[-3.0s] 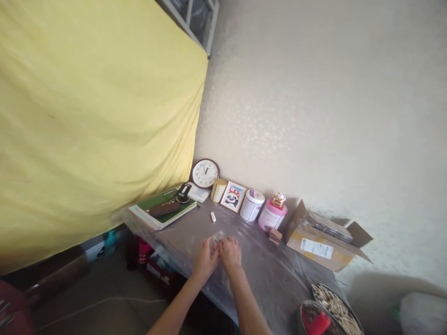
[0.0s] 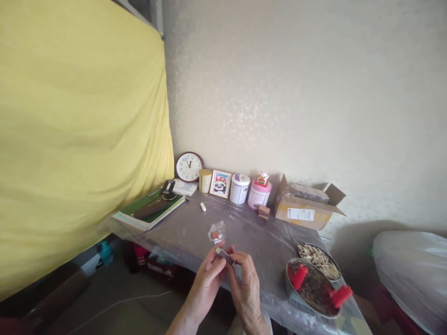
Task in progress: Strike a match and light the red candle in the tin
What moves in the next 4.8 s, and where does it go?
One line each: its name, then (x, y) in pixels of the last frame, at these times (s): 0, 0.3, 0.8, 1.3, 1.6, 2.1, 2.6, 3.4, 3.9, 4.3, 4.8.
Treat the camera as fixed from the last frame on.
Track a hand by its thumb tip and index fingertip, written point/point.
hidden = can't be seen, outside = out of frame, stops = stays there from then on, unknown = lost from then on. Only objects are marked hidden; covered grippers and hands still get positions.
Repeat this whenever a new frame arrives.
reddish-brown matchbox: (225, 255) (227, 259) (230, 259) (235, 262) (237, 264) (240, 264) (243, 273) (244, 274) (238, 273) (246, 274) (245, 276)
left hand: (222, 257)/(225, 244) (225, 260)/(229, 248) (227, 262)/(229, 247) (226, 259)/(230, 253) (228, 262)/(228, 257) (235, 272)/(233, 254) (233, 266)/(240, 260) (236, 270)/(243, 259) (244, 275)/(238, 261) (235, 267)/(244, 264) (238, 269)/(243, 263)
right hand: (231, 264)/(229, 259) (237, 269)/(232, 261) (236, 276)/(236, 263) (248, 275)/(243, 267) (250, 275)/(246, 268) (245, 280)/(248, 260) (244, 288)/(247, 266) (244, 287)/(248, 262) (242, 292)/(245, 265) (249, 284)/(250, 264) (247, 283)/(248, 265)

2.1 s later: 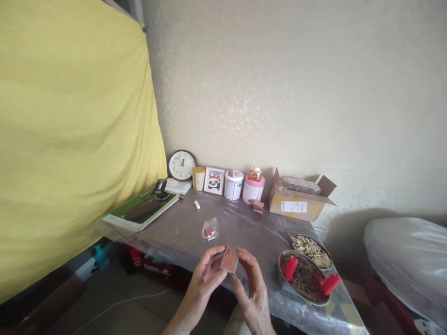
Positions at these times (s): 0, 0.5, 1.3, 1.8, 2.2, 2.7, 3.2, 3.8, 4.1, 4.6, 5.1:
reddish-brown matchbox: (229, 260) (232, 268) (233, 269) (229, 268) (237, 268) (236, 271) (232, 280) (231, 292) stops
left hand: (224, 268)/(223, 249) (222, 261)/(230, 255) (225, 265)/(232, 254) (234, 270)/(229, 256) (226, 262)/(235, 258) (228, 264)/(234, 258) (227, 269)/(234, 264) (229, 274)/(239, 277) (230, 275)/(240, 271) (228, 275)/(240, 276) (225, 274)/(239, 273)
right hand: (235, 274)/(238, 255) (233, 282)/(237, 261) (235, 282)/(238, 257) (233, 286)/(236, 260) (239, 278)/(241, 258) (238, 277)/(240, 259) (247, 273)/(242, 268) (242, 279)/(237, 284) (244, 284)/(243, 290) (247, 286)/(245, 292) (252, 283)/(258, 289)

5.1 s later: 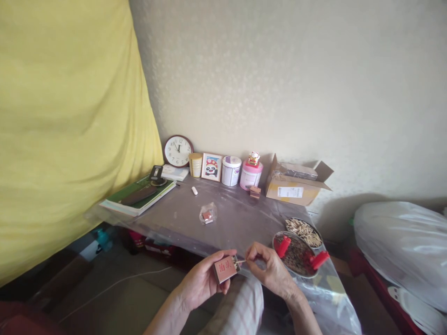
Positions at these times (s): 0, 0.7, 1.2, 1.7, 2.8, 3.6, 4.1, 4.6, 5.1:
reddish-brown matchbox: (226, 268) (227, 258) (232, 254) (235, 255) (248, 258) (255, 261) (259, 263) (265, 267) (254, 268)
wooden matchstick: (242, 262) (249, 261) (243, 258) (245, 253) (256, 256) (263, 259) (278, 266) (290, 259) (317, 264)
left hand: (222, 253)/(235, 252) (221, 262)/(228, 243) (227, 256)/(232, 240) (233, 259)/(234, 246) (246, 264)/(246, 254) (254, 264)/(254, 257) (257, 264)/(260, 259) (264, 265)/(266, 262) (252, 268)/(252, 264)
right hand: (247, 260)/(252, 265) (257, 260)/(253, 264) (252, 262)/(248, 264) (253, 261)/(250, 257) (263, 270)/(260, 261) (272, 273)/(269, 267) (287, 279)/(282, 274) (296, 269)/(293, 264) (325, 272)/(320, 270)

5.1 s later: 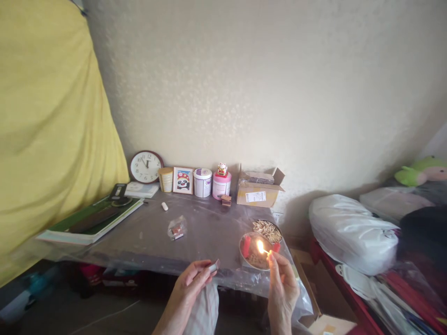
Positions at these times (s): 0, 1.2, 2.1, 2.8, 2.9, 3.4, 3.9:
wooden matchstick: (266, 252) (253, 242) (252, 238) (251, 238) (251, 238) (253, 239) (289, 239)
right hand: (270, 257)/(269, 257) (260, 245)/(260, 245) (256, 240)/(257, 241) (257, 240)/(257, 241) (257, 240)/(257, 241) (259, 241)/(259, 244) (298, 241)/(299, 247)

